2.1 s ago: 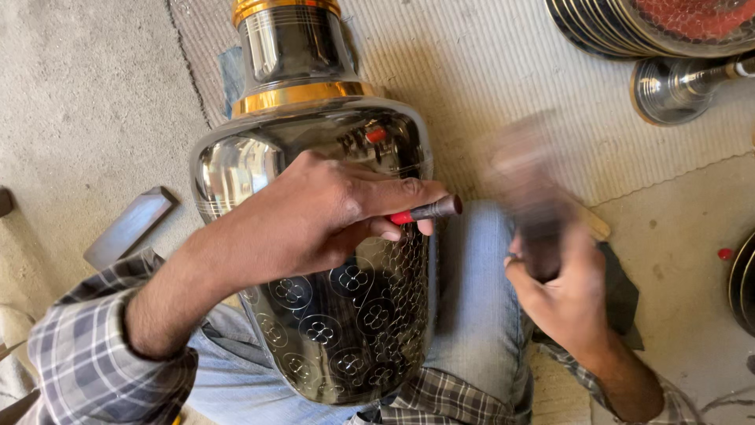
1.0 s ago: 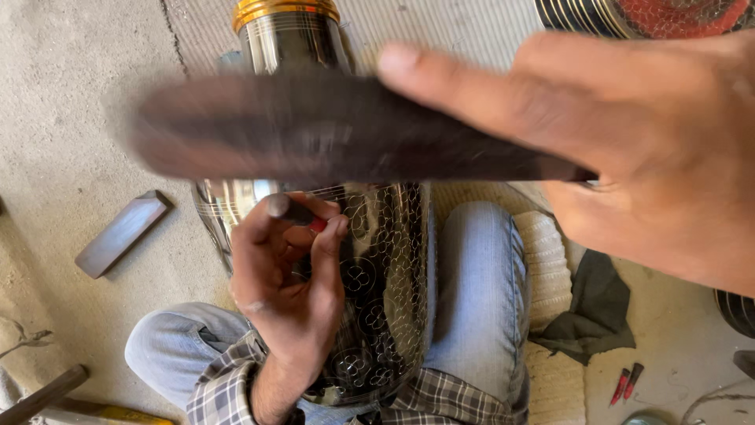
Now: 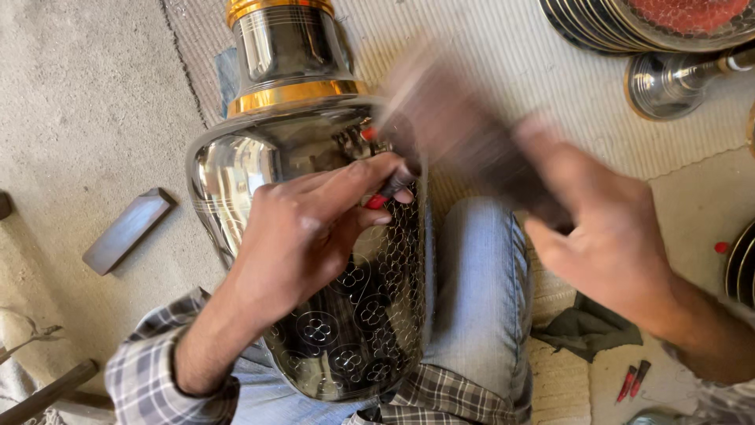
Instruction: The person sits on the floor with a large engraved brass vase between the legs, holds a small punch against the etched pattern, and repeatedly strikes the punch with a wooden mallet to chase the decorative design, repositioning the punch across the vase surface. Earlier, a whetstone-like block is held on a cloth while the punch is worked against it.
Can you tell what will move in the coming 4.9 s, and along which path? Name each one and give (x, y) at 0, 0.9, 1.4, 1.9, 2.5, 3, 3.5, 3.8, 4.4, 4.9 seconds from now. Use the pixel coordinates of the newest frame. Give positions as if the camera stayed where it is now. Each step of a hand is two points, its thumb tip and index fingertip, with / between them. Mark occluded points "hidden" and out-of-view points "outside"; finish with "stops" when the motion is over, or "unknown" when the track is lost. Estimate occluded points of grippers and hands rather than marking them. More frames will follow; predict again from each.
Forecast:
dark wooden mallet: (490, 148) (429, 85) (308, 135) (633, 77) (546, 156) (422, 158) (308, 149) (389, 197) (411, 170) (553, 159)
small metal punch with red band: (388, 191) (330, 201) (310, 229) (328, 216) (415, 211) (333, 219) (298, 241) (315, 247) (338, 222) (413, 216)
left hand: (376, 206)/(391, 166) (334, 217)/(325, 182) (330, 221)/(295, 209) (344, 206)/(323, 187) (389, 236)/(422, 189) (338, 227)/(330, 193) (329, 241)/(289, 230) (329, 240)/(295, 242) (352, 225)/(336, 210) (390, 237)/(415, 196)
right hand: (515, 205)/(515, 120) (524, 172)/(479, 92) (521, 174)/(401, 104) (564, 161)/(548, 51) (511, 247)/(531, 169) (511, 190)/(481, 109) (516, 166)/(379, 141) (529, 171)/(366, 153) (527, 194)/(473, 113) (521, 247)/(536, 175)

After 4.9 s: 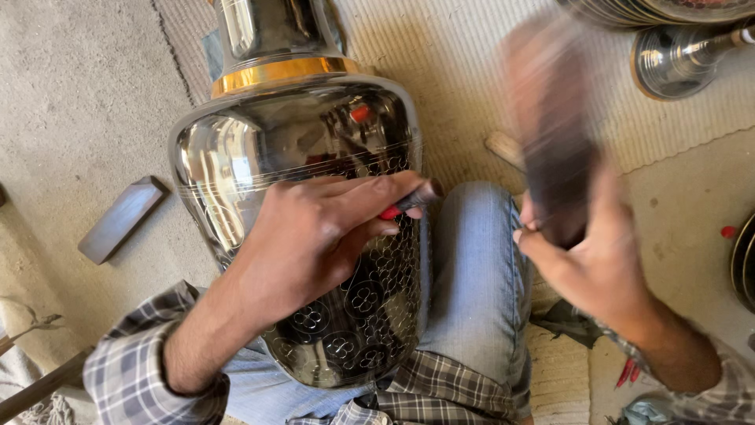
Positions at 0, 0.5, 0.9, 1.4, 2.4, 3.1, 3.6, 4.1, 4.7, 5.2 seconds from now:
dark wooden mallet: (554, 142) (503, 155) (382, 164) (324, 162) (461, 159) (564, 199) (442, 174) (421, 189) (461, 168) (538, 211)
small metal punch with red band: (408, 202) (381, 203) (316, 225) (308, 241) (371, 204) (426, 222) (345, 219) (333, 236) (376, 214) (426, 226)
left hand: (386, 223)/(410, 182) (372, 210)/(388, 179) (328, 220)/(308, 210) (328, 234)/(295, 227) (374, 219)/(370, 181) (384, 235)/(433, 210) (352, 224)/(344, 207) (347, 229)/(321, 235) (376, 223)/(374, 189) (388, 239)/(433, 209)
right hand: (521, 233)/(536, 158) (517, 218)/(536, 148) (512, 181)/(423, 106) (562, 172)/(452, 144) (538, 197)/(517, 110) (501, 258)/(570, 180) (524, 197)/(482, 121) (554, 193)/(436, 138) (537, 216)/(542, 131) (498, 279)/(535, 217)

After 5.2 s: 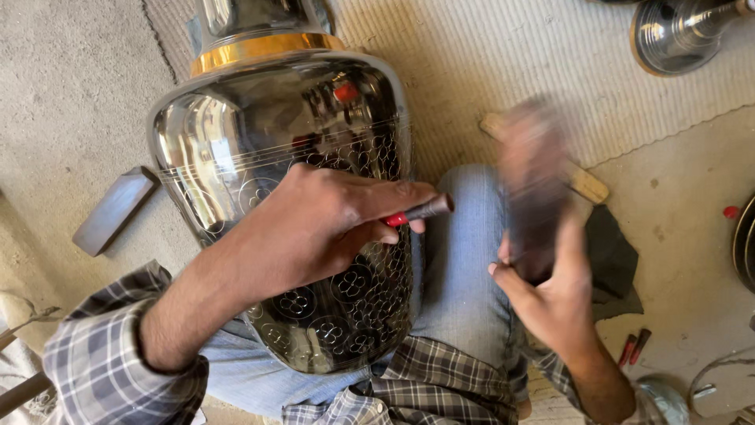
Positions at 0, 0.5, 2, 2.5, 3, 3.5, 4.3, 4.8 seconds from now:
dark wooden mallet: (534, 195) (518, 179) (527, 244) (561, 166) (432, 162) (406, 219) (520, 259) (516, 269)
small metal punch with red band: (419, 211) (397, 204) (419, 204) (382, 195) (340, 212) (376, 224) (432, 243) (428, 249)
left hand: (380, 225)/(425, 193) (381, 221)/(403, 186) (385, 219)/(426, 192) (369, 219)/(381, 165) (344, 219)/(329, 182) (330, 249)/(268, 239) (402, 250)/(459, 230) (393, 248)/(451, 238)
right hand: (494, 265)/(531, 200) (507, 246)/(549, 176) (488, 292)/(544, 237) (531, 235)/(537, 204) (555, 199)/(492, 141) (559, 230)/(454, 195) (474, 316)/(499, 293) (489, 307)/(551, 281)

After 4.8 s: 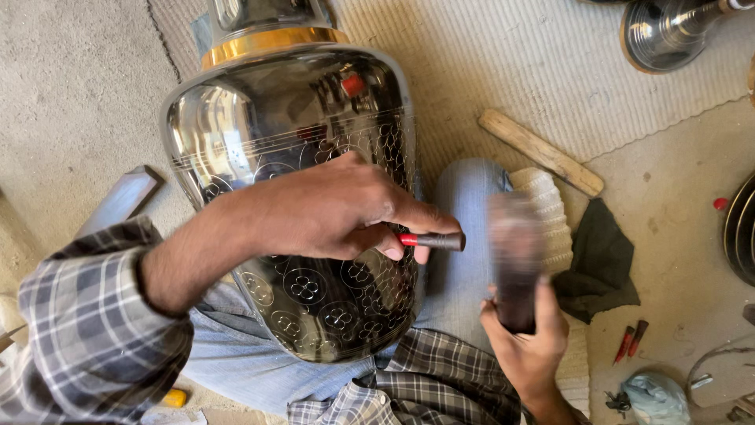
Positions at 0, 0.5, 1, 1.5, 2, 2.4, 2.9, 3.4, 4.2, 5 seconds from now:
dark wooden mallet: (516, 262) (560, 174) (503, 85) (360, 209) (310, 204) (434, 81) (525, 193) (522, 256) (380, 171) (406, 154)
small metal punch with red band: (431, 241) (397, 203) (326, 224) (322, 226) (317, 228) (314, 229) (391, 214) (425, 246) (320, 233) (340, 211)
left hand: (395, 241)/(453, 229) (373, 215)/(400, 178) (338, 220)/(329, 199) (322, 243)/(270, 233) (328, 243)/(302, 232) (335, 236)/(300, 219) (380, 222)/(397, 206) (388, 251)/(448, 240) (330, 229)/(303, 205) (355, 217)/(337, 194)
right hand: (489, 301)/(550, 272) (509, 255)/(529, 194) (524, 191)/(522, 77) (560, 183)/(425, 168) (559, 188)/(421, 166) (550, 172)/(506, 49) (499, 243)/(531, 179) (510, 283)/(568, 257) (530, 183)/(423, 144) (530, 167)/(450, 97)

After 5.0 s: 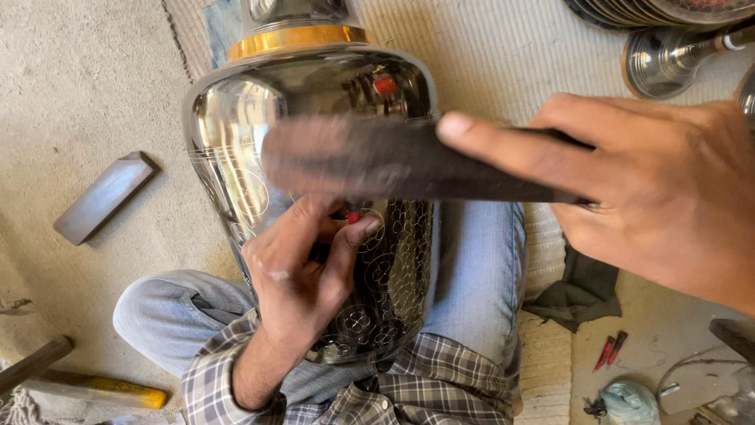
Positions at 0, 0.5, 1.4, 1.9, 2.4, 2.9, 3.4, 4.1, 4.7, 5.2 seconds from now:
dark wooden mallet: (425, 159) (546, 132) (564, 295) (649, 269) (541, 145) (484, 117) (484, 185) (583, 242) (590, 207) (504, 148)
small metal punch with red band: (350, 211) (386, 205) (440, 268) (432, 233) (380, 205) (352, 195) (402, 209) (442, 243) (426, 214) (385, 194)
left hand: (365, 218)/(350, 195) (379, 224)/(383, 180) (381, 258)/(463, 263) (353, 249)/(440, 214) (359, 217)/(379, 180) (362, 212)/(350, 172) (392, 219)/(416, 194) (407, 249)/(472, 231) (359, 217)/(433, 200) (373, 207)/(387, 170)
right hand: (542, 180)/(479, 107) (554, 219)/(575, 126) (502, 297)/(593, 277) (542, 267)/(656, 254) (544, 231)/(551, 169) (553, 171)/(572, 83) (528, 233)/(559, 154) (511, 282)/(613, 242) (519, 257)/(598, 209) (527, 210)/(537, 140)

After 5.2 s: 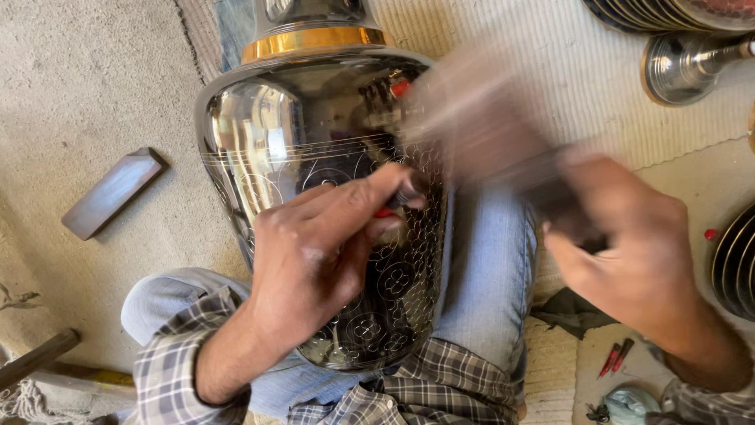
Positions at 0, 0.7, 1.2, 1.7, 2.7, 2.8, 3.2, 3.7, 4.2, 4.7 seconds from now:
dark wooden mallet: (519, 153) (410, 140) (458, 133) (445, 130) (585, 242) (523, 255) (547, 260) (514, 263) (523, 190) (454, 131)
small metal punch with red band: (396, 198) (346, 209) (328, 198) (367, 188) (449, 240) (448, 243) (456, 241) (451, 239) (346, 171) (336, 195)
left hand: (383, 210)/(400, 174) (359, 214)/(338, 200) (357, 196)/(325, 170) (369, 197)/(360, 161) (386, 245)/(464, 223) (404, 242)/(473, 233) (420, 240)/(489, 233) (412, 229)/(481, 234) (371, 185)/(339, 136) (359, 203)/(324, 171)
right hand: (540, 217)/(555, 147) (568, 190)/(497, 110) (561, 182)/(508, 103) (563, 199)/(501, 119) (510, 290)/(554, 246) (503, 299)/(552, 261) (495, 303)/(570, 259) (496, 292)/(569, 260) (524, 239)/(576, 192) (585, 181)/(556, 95)

